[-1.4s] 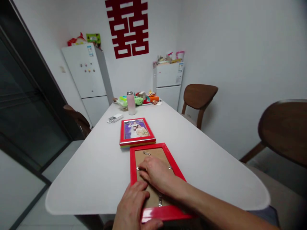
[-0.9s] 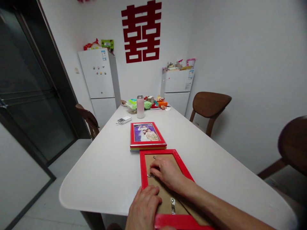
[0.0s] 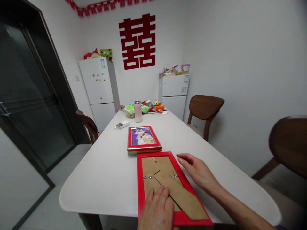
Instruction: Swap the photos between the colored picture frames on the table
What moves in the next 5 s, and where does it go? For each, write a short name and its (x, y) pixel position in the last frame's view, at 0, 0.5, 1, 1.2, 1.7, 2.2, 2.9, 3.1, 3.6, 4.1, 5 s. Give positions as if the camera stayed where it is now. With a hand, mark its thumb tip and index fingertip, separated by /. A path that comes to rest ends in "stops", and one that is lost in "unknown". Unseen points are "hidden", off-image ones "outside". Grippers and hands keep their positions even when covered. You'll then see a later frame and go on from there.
large red picture frame with couple photo: (163, 182) (170, 173) (200, 158) (196, 157) stops
smaller red picture frame: (143, 137) (143, 137) (143, 137) (143, 137) (143, 137) (142, 149) (158, 188) (157, 185) (153, 178) stops
purple wedding photo with cream paper backing: (143, 137) (143, 137) (143, 137) (143, 137) (143, 137) (143, 148) hidden hidden hidden hidden hidden
brown backing board with stand and clips: hidden hidden hidden hidden hidden hidden (157, 188) (156, 185) (153, 177) stops
left hand: (175, 226)/(176, 206) (174, 194)/(154, 167) (196, 180)/(190, 162) (192, 176)/(189, 163) (151, 155)/(146, 153) (137, 156)/(136, 151) (168, 228)/(170, 209) (169, 226)/(170, 207) (167, 217)/(167, 196) (151, 212)/(148, 188) (152, 211)/(144, 198)
right hand: (179, 158)/(176, 157) (184, 174)/(182, 164) (211, 152)/(207, 150) (207, 152)/(205, 150) (162, 149)/(160, 142) (145, 170)/(144, 159) (172, 178)/(164, 168) (169, 181)/(162, 171) (167, 173)/(168, 173) (162, 165)/(161, 168) (140, 172)/(141, 174)

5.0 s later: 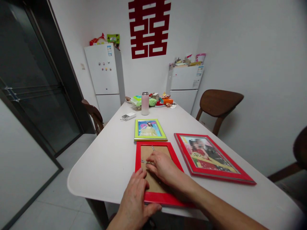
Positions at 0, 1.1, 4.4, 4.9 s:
smaller red picture frame: (159, 171) (161, 171) hidden (194, 152)
right hand: (147, 165)/(148, 167) (162, 176)/(164, 168) unknown

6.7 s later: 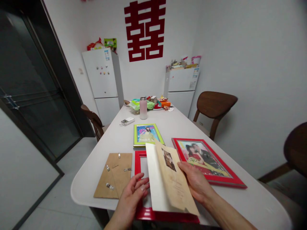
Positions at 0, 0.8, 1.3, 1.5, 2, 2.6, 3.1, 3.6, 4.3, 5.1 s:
smaller red picture frame: (156, 182) (156, 182) (156, 182) (156, 182) (156, 182) (156, 182) (156, 182) (157, 176) (158, 176) (154, 176)
purple wedding photo with cream paper backing: (169, 178) (159, 178) (157, 176) (156, 176) (158, 177) (158, 177) hidden hidden hidden hidden
brown backing board with stand and clips: (116, 174) (116, 174) (116, 174) (116, 174) (114, 175) (148, 175) (157, 177) (158, 175) (157, 174) (154, 172)
left hand: (147, 186)/(146, 176) (155, 204)/(148, 176) (157, 196)/(154, 175) (153, 193)/(150, 171) (107, 201)/(106, 182) (151, 205)/(143, 175) (153, 202)/(151, 181) (161, 219)/(153, 185) (160, 216)/(151, 179) (157, 215)/(150, 187)
right hand: (175, 163)/(174, 163) (165, 163)/(161, 161) (163, 172)/(161, 163) (161, 176)/(159, 168) (117, 197)/(117, 177) (165, 188)/(157, 175) (175, 194)/(166, 182) (169, 172)/(165, 170) (169, 169)/(166, 170) (159, 198)/(152, 193)

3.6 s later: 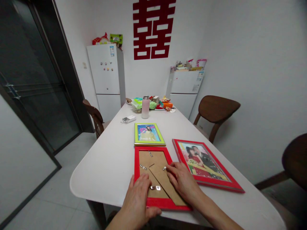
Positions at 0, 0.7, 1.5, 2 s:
left hand: (159, 216)/(153, 183) (158, 213)/(151, 177) (155, 212)/(150, 184) (154, 215)/(148, 196)
right hand: (169, 172)/(165, 169) (169, 168)/(166, 169) (159, 196)/(151, 190) (142, 168)/(143, 174)

